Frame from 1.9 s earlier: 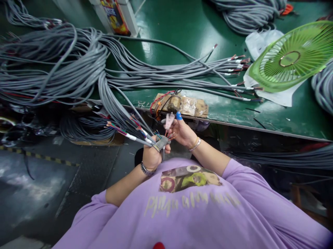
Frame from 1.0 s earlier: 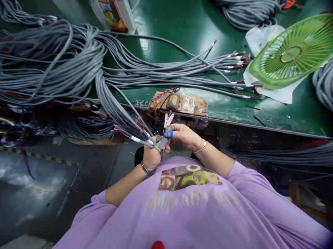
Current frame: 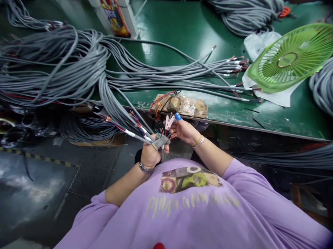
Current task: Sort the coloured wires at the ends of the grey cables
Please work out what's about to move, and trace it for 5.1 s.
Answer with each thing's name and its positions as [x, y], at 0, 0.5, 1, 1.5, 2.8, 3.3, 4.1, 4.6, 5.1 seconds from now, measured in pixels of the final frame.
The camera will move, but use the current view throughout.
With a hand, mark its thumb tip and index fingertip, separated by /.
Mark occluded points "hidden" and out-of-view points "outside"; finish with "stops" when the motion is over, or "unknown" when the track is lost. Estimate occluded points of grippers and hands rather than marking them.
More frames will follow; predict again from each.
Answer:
left hand: [167, 137]/[166, 142] [170, 134]/[169, 139] [171, 136]/[169, 141] [169, 136]/[167, 141] [168, 141]/[166, 146] [165, 141]/[165, 145] [167, 135]/[166, 140] [173, 147]/[170, 152] [171, 143]/[171, 148]
right hand: [176, 111]/[168, 124] [173, 111]/[166, 122] [173, 112]/[166, 122] [174, 111]/[166, 121] [169, 138]/[170, 138] [174, 125]/[173, 130] [174, 112]/[166, 122] [165, 140]/[169, 140] [169, 140]/[172, 139]

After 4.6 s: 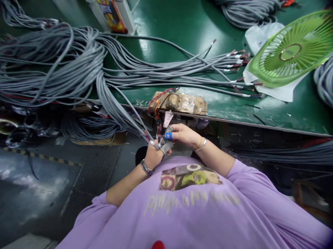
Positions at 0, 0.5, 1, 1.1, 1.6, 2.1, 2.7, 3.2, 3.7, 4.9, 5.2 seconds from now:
left hand: [172, 144]/[169, 149] [171, 141]/[170, 146] [166, 138]/[166, 143] [165, 138]/[165, 143] [164, 139]/[164, 143] [163, 136]/[164, 139] [165, 131]/[165, 135] [165, 136]/[165, 141] [168, 141]/[167, 145] [165, 133]/[165, 138] [165, 135]/[165, 140]
right hand: [164, 138]/[168, 137] [167, 137]/[171, 137] [164, 136]/[168, 136] [164, 135]/[167, 135] [166, 130]/[170, 132] [171, 110]/[166, 122] [169, 112]/[166, 120] [170, 117]/[166, 127] [162, 137]/[167, 137] [172, 106]/[164, 118] [175, 108]/[165, 122]

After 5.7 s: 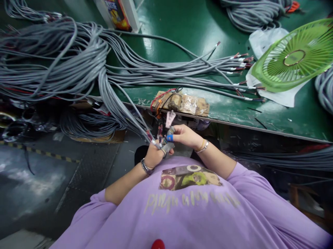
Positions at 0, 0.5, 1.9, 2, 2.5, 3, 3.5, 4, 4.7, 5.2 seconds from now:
left hand: [173, 145]/[171, 150] [169, 141]/[169, 146] [165, 139]/[164, 143] [164, 137]/[163, 142] [164, 134]/[164, 137] [169, 134]/[169, 138] [166, 135]/[165, 139] [165, 131]/[165, 135] [163, 134]/[163, 137] [162, 132]/[161, 135]
right hand: [166, 139]/[170, 139] [168, 137]/[171, 136] [166, 137]/[170, 136] [166, 137]/[170, 137] [171, 115]/[168, 124] [174, 107]/[166, 118] [174, 108]/[167, 118] [174, 112]/[168, 121] [179, 108]/[167, 120] [174, 113]/[169, 122]

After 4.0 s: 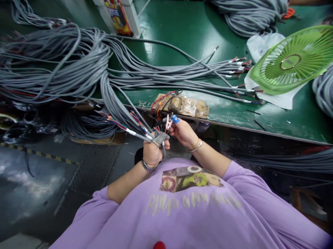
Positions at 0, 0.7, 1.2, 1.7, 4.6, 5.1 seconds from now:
left hand: [166, 133]/[165, 137] [163, 136]/[163, 139] [162, 134]/[161, 137] [164, 132]/[163, 136] [151, 137]/[154, 140] [158, 139]/[159, 140]

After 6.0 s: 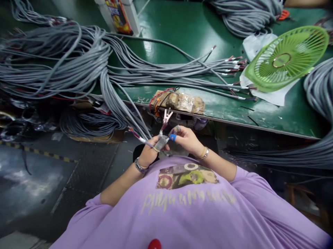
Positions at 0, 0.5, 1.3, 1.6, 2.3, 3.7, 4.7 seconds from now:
left hand: [168, 141]/[169, 144] [158, 133]/[162, 134] [162, 138]/[160, 144] [160, 134]/[158, 136] [163, 136]/[160, 139] [164, 129]/[161, 134] [163, 130]/[160, 134]
right hand: [168, 138]/[171, 136] [166, 140]/[169, 136] [159, 135]/[165, 135] [161, 138]/[166, 138] [161, 133]/[164, 134] [173, 105]/[166, 118] [168, 112]/[165, 117]

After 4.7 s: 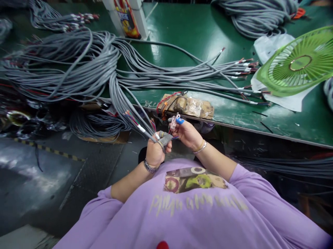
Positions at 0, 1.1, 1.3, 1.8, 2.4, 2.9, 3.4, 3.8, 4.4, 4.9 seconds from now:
right hand: [175, 117]/[172, 122] [176, 115]/[172, 121] [178, 114]/[171, 120] [178, 112]/[171, 119] [175, 115]/[171, 121] [172, 132]/[170, 132] [171, 135]/[174, 136] [172, 135]/[175, 135] [180, 113]/[174, 125] [180, 110]/[172, 122]

